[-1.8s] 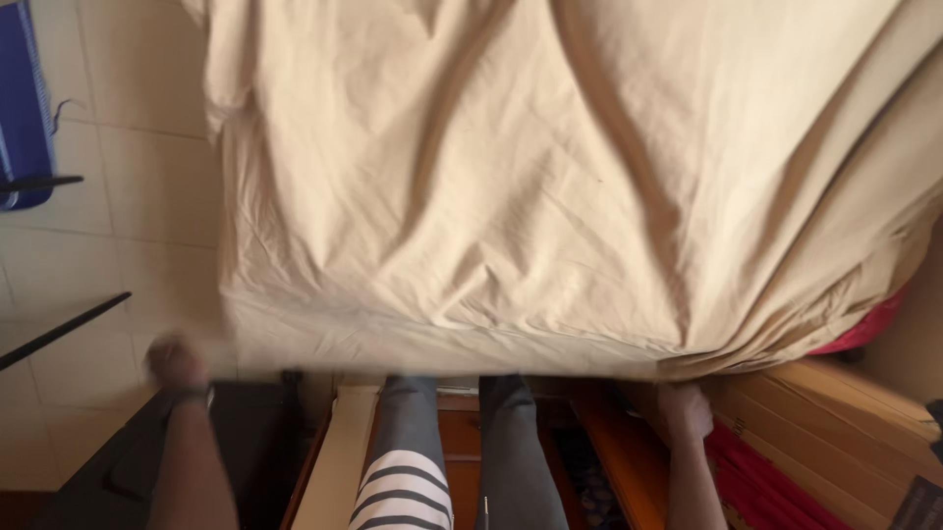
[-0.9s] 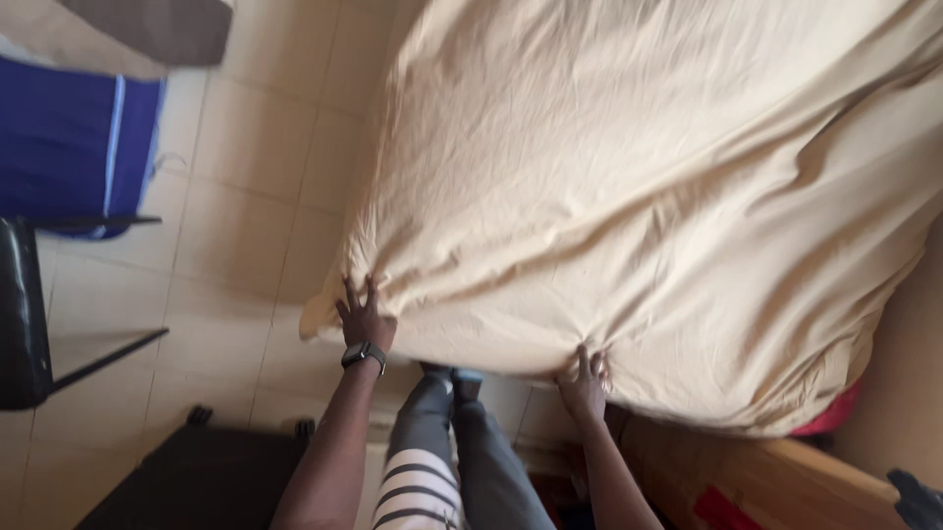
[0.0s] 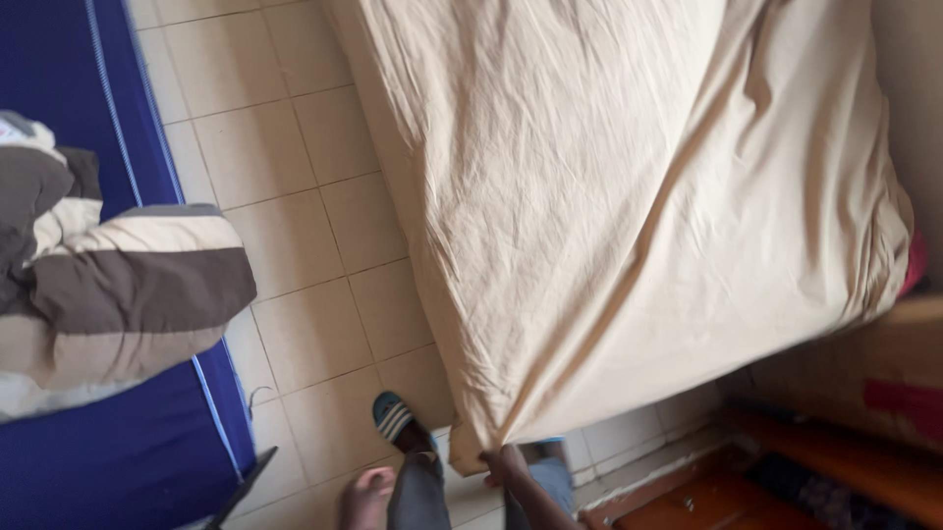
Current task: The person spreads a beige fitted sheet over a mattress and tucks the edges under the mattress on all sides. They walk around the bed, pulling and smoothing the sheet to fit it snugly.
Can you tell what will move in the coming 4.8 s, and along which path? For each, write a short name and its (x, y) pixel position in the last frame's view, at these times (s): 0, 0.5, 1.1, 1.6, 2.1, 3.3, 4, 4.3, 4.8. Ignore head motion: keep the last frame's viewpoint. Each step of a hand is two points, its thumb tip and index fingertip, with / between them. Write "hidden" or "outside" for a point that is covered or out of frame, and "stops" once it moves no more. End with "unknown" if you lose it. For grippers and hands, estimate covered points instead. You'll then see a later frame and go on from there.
beige bed sheet: (634, 199) (579, 202) (573, 205) (587, 191) (576, 194) (576, 194) (576, 194) (576, 194) outside
left hand: (386, 457)/(396, 454) (330, 428)/(337, 428) (297, 386)/(306, 391) (308, 364)/(317, 370) (285, 253)/(294, 262) outside outside outside outside
right hand: (476, 449)/(486, 461) (479, 446)/(486, 459) (473, 443)/(488, 461) (461, 439)/(485, 449) (376, 331)/(373, 341) outside outside outside outside

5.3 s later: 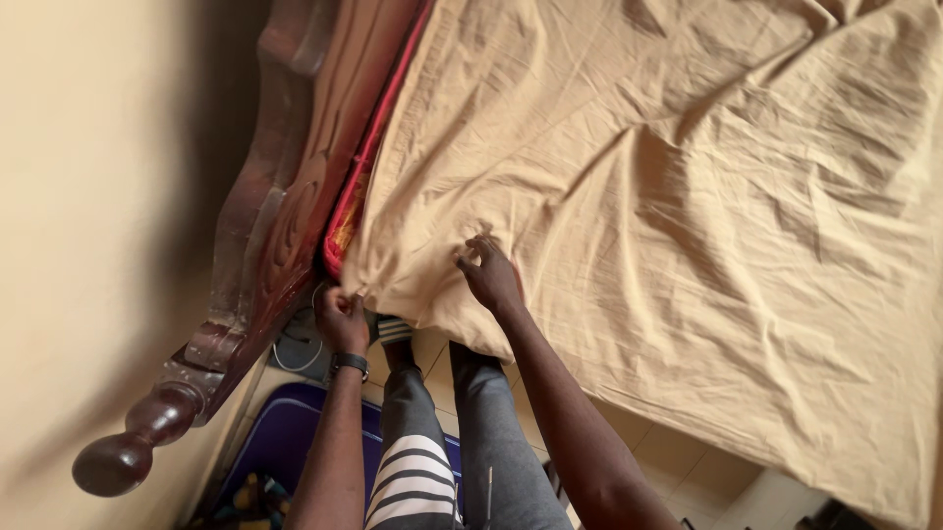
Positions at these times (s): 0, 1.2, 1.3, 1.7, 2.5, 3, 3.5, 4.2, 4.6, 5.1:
beige bed sheet: (663, 213) (625, 277) (618, 279) (603, 290) (711, 261) (575, 232) (596, 222) (626, 222) (714, 153) (601, 182)
left hand: (368, 293)/(342, 287) (445, 411)/(437, 393) (442, 415)/(434, 397) (437, 425)/(426, 408) (399, 413)/(388, 408) (350, 271)/(353, 275) (375, 288)/(372, 294) (368, 279)/(332, 260) (372, 264)/(359, 253) (387, 263)/(373, 262)
right hand: (455, 255)/(471, 241) (486, 308)/(499, 278) (484, 301)/(489, 282) (476, 300)/(479, 291) (620, 176)/(656, 125) (643, 163)/(674, 129) (517, 326)/(526, 320) (599, 246)/(602, 238) (524, 13)/(528, 33) outside

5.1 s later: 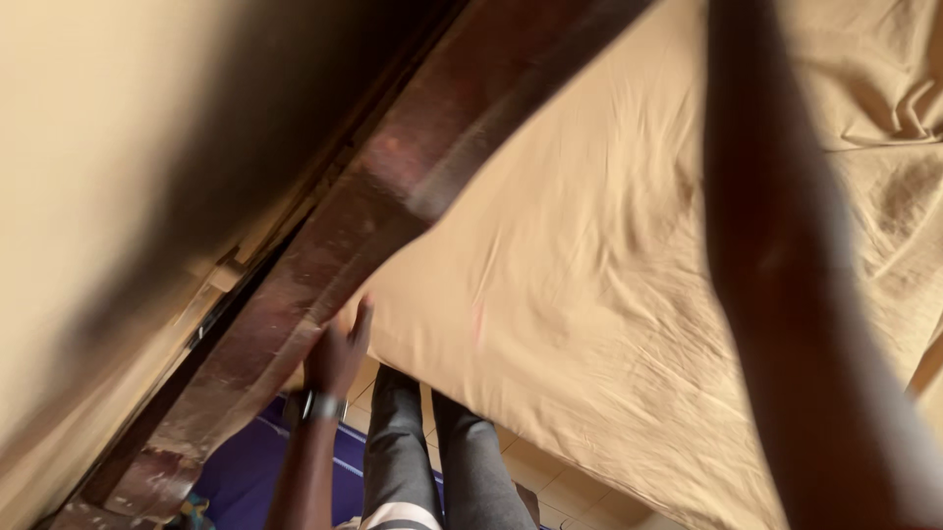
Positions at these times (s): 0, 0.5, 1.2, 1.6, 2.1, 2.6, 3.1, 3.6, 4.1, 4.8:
beige bed sheet: (634, 280) (698, 270) (637, 306) (632, 347) (602, 356) (537, 325) (551, 412) (551, 412) (551, 412) (722, 426)
left hand: (363, 299)/(344, 291) (344, 308)/(329, 301) (335, 292)/(297, 262) (324, 282)/(295, 255) (325, 288)/(290, 260) (386, 339)/(351, 305) (497, 461)/(509, 437) (480, 465)/(475, 445) (535, 460)/(526, 452) (643, 471)/(626, 475)
right hand: outside/(601, 18) (660, 27)/(657, 8) (536, 443)/(555, 433) (543, 435)/(534, 428) (529, 439)/(522, 426) (485, 489)/(480, 472) outside outside outside/(547, 529) outside

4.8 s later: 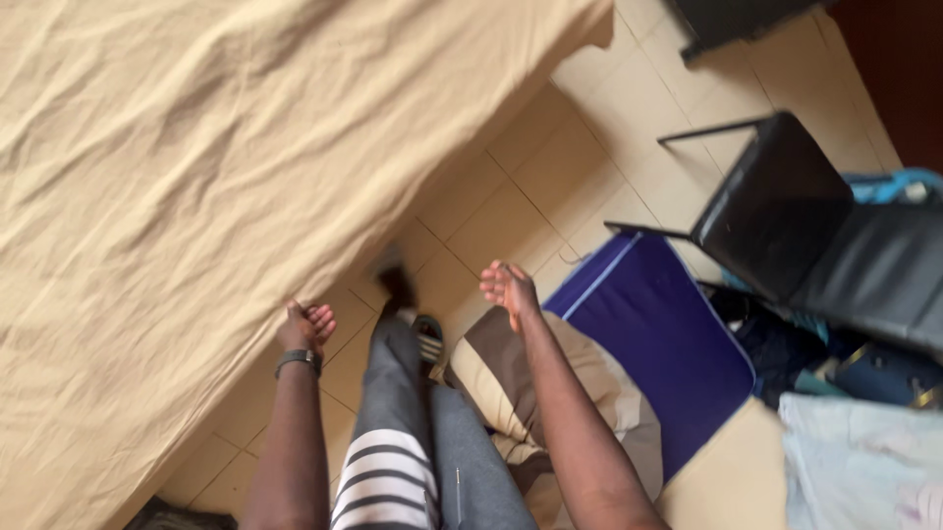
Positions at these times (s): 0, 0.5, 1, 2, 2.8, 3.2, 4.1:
beige bed sheet: (221, 177) (260, 78) (284, 21) outside (257, 41) (152, 161) outside
left hand: (286, 297)/(315, 304) (239, 348)/(248, 354) (243, 164)/(224, 173) outside (332, 85)/(292, 71) (326, 285)/(306, 278) outside/(127, 528)
right hand: (500, 266)/(494, 267) (473, 106)/(462, 113) (542, 117)/(532, 127) outside/(620, 10) (570, 71)/(576, 82) (520, 55)/(526, 63) (120, 364)/(134, 357)

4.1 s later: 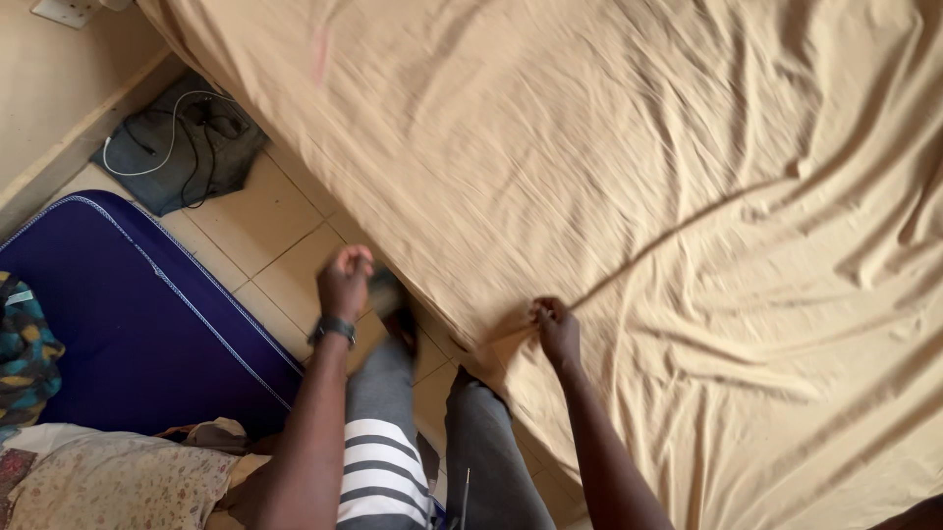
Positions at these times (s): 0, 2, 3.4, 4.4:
beige bed sheet: (634, 206) (491, 70) (476, 288) (456, 246)
left hand: (362, 255)/(365, 256) (195, 47)/(196, 47) (203, 80)/(210, 80) (239, 53)/(226, 40)
right hand: (539, 304)/(535, 301) (412, 16)/(404, 38) (456, 331)/(447, 327) (471, 331)/(476, 344)

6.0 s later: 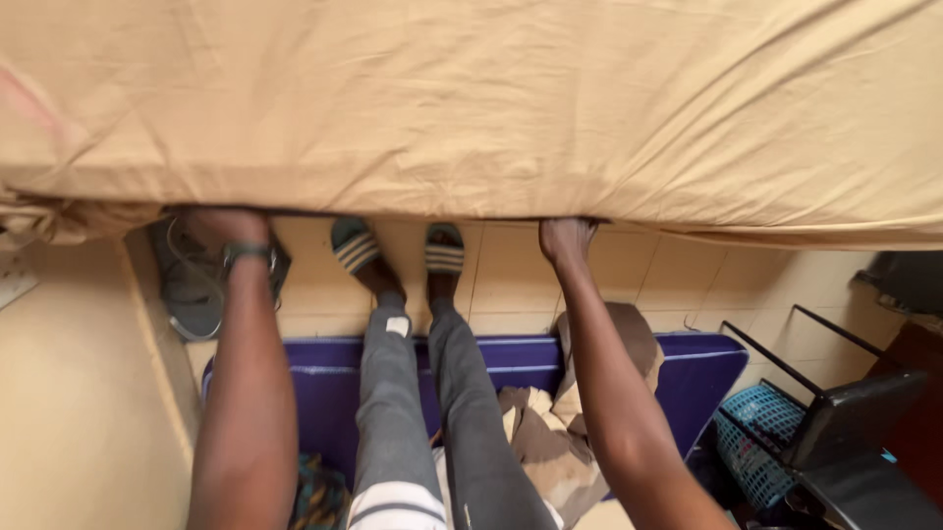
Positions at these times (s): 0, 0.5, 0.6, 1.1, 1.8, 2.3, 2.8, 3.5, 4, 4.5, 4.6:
beige bed sheet: (486, 110) (491, 112) (494, 114) (486, 125) (506, 112) (583, 118) (658, 104) outside outside outside outside
left hand: (235, 180)/(205, 180) (440, 250)/(442, 228) (441, 242)/(438, 232) (363, 251)/(363, 231) (359, 233)/(344, 218) (638, 276)/(649, 237) (644, 258)/(639, 224) (535, 191)/(532, 178) (113, 88)/(21, 41) outside outside
right hand: (545, 209)/(558, 203) (460, 246)/(464, 224) (449, 237)/(466, 231) (422, 270)/(417, 230) (499, 245)/(494, 232) (689, 231)/(675, 223) (725, 243)/(734, 235) (598, 187)/(589, 187) outside outside outside

